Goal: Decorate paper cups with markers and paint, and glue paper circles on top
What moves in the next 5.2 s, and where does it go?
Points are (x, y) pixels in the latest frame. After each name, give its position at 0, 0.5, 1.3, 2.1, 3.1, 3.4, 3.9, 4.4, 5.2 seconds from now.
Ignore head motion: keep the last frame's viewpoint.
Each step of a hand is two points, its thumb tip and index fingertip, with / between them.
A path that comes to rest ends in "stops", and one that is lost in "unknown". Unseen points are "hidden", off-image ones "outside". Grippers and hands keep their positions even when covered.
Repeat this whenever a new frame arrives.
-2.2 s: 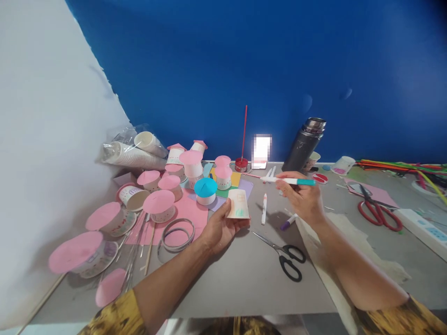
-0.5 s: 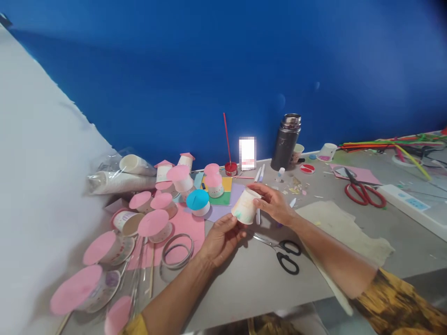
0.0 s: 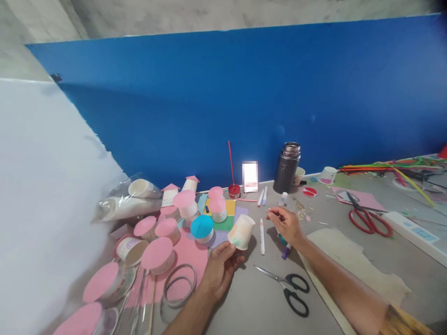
white paper cup with teal and orange drawings: (241, 232) (239, 231) (234, 228) (233, 230) (227, 231) (228, 231) (227, 235) (232, 237) (233, 235)
long red paintbrush: (232, 165) (232, 165) (232, 165) (245, 163) (322, 251) (324, 254) (330, 257) (339, 263) (346, 258)
left hand: (237, 244)/(236, 246) (234, 242)/(232, 244) (232, 238)/(232, 245) (229, 238)/(230, 246) (226, 247)/(229, 250) (227, 249)/(230, 253) (224, 251)/(228, 255) (222, 252)/(222, 251) (221, 252)/(220, 250)
right hand: (268, 214)/(266, 217) (267, 214)/(265, 221) (239, 166)/(245, 164) (236, 167)/(240, 174) (282, 247)/(274, 242) (277, 247)/(270, 244) (286, 252)/(278, 248) (291, 254)/(284, 250) (296, 250)/(289, 247)

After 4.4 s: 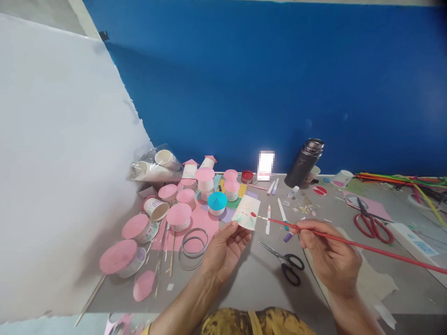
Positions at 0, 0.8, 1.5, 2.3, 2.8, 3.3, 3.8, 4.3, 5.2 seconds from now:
white paper cup with teal and orange drawings: (247, 212) (247, 212) (246, 214) (242, 221) (239, 228) (238, 237) (235, 250) (235, 253) (230, 249)
long red paintbrush: (349, 243) (357, 239) (359, 239) (362, 239) (358, 238) (368, 241) (360, 247) (364, 246) (357, 252)
left hand: (236, 223)/(237, 221) (235, 222)/(235, 220) (235, 225)/(235, 222) (238, 230)/(239, 224) (239, 231)/(240, 224) (239, 232)/(239, 230) (237, 236)/(240, 237) (240, 234)/(240, 239) (235, 230)/(232, 235)
right hand: (302, 232)/(297, 228) (308, 230)/(302, 227) (312, 230)/(307, 228) (316, 231)/(311, 228) (317, 232)/(309, 229) (327, 238)/(320, 235) (322, 247)/(314, 243) (328, 246)/(319, 242) (317, 250)/(310, 247)

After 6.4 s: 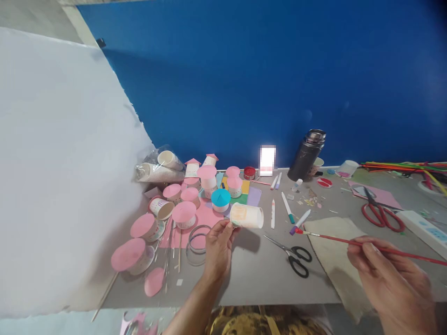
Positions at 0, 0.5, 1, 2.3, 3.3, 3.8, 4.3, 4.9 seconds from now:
white paper cup with teal and orange drawings: (247, 216) (252, 221) (250, 221) (248, 226) hidden hidden (244, 218) (261, 217)
long red paintbrush: (371, 247) (347, 296) (341, 299) (371, 263) (251, 146) stops
left hand: (234, 223)/(233, 223) (241, 230)/(239, 232) (241, 231)/(238, 234) (237, 232)/(234, 233) unknown
right hand: (364, 245)/(362, 242) (294, 262)/(287, 262) (287, 258)/(278, 259) (320, 249)/(315, 242) (247, 153)/(251, 150) unknown

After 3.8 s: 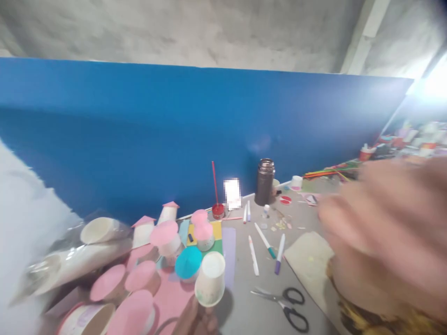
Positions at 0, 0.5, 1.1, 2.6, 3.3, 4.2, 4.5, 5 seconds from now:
white paper cup with teal and orange drawings: hidden (225, 284) (244, 278) (224, 248) (226, 251) (231, 246) (233, 246) (233, 249)

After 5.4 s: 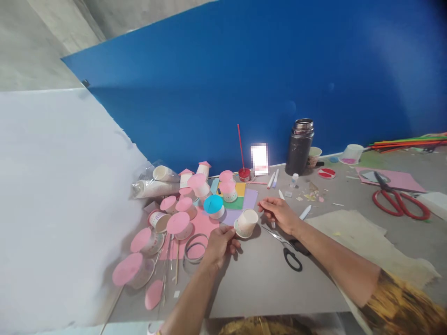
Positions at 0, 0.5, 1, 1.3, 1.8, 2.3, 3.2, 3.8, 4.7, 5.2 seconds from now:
white paper cup with teal and orange drawings: (246, 223) (238, 231) stops
white paper cup with faint orange print: (202, 191) (202, 191) (202, 190) (217, 180) (256, 198) (256, 200) (254, 199) (257, 195) (257, 189) (247, 206)
pink paper circle: (197, 181) (197, 181) (195, 179) (200, 179) (242, 192) (243, 193) (238, 190) (231, 192) (221, 198) (210, 215)
left hand: (239, 230)/(238, 234) (204, 190)/(191, 169) (201, 184)/(187, 163) (213, 184)/(187, 161) (246, 197)/(233, 188) (232, 198)/(237, 200) (230, 198)/(231, 205) (225, 199)/(226, 207) (228, 197)/(228, 203) (211, 214)/(214, 218)
right hand: (258, 202)/(260, 206) (257, 204)/(260, 207) (257, 204)/(260, 206) (256, 206)/(257, 206) (256, 207)/(261, 215) (262, 210)/(267, 220) (262, 209)/(266, 220) (265, 206)/(268, 216) (265, 199)/(266, 205) (259, 210)/(258, 214)

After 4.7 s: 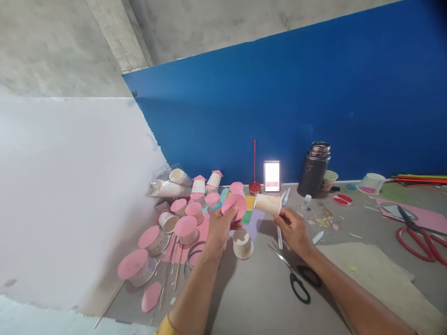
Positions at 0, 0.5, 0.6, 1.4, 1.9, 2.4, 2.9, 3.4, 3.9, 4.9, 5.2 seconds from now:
white paper cup with teal and orange drawings: (242, 244) (242, 244) (242, 244) (242, 244) (236, 241) (245, 257) (251, 275) (246, 284) (240, 259) (241, 264) (247, 263)
white paper cup with faint orange print: (268, 204) (256, 220) (254, 224) stops
pink paper circle: (234, 207) (221, 221) (218, 229) (244, 287) stops
small clear glue bottle with white tip: (306, 202) (306, 202) (306, 202) (306, 202) (300, 199) (276, 247) (265, 245) (258, 246) (274, 259) (276, 262) (274, 254)
left hand: (239, 206)/(238, 213) (220, 221)/(223, 225) (216, 230)/(220, 233) (227, 263)/(223, 244) (242, 247)/(233, 231) (250, 263)/(251, 243) (251, 299)/(252, 263) (247, 305)/(246, 271) (243, 272)/(236, 250) (245, 278)/(244, 259) (251, 274)/(246, 257)
right hand: (275, 215)/(276, 222) (268, 226)/(266, 230) (267, 227)/(266, 231) (319, 198)/(320, 197) (297, 202)/(297, 201) (274, 252)/(268, 245) (262, 249)/(263, 249) (254, 247)/(259, 248) (268, 255)/(273, 264) (272, 265)/(272, 266) (268, 261)/(267, 259)

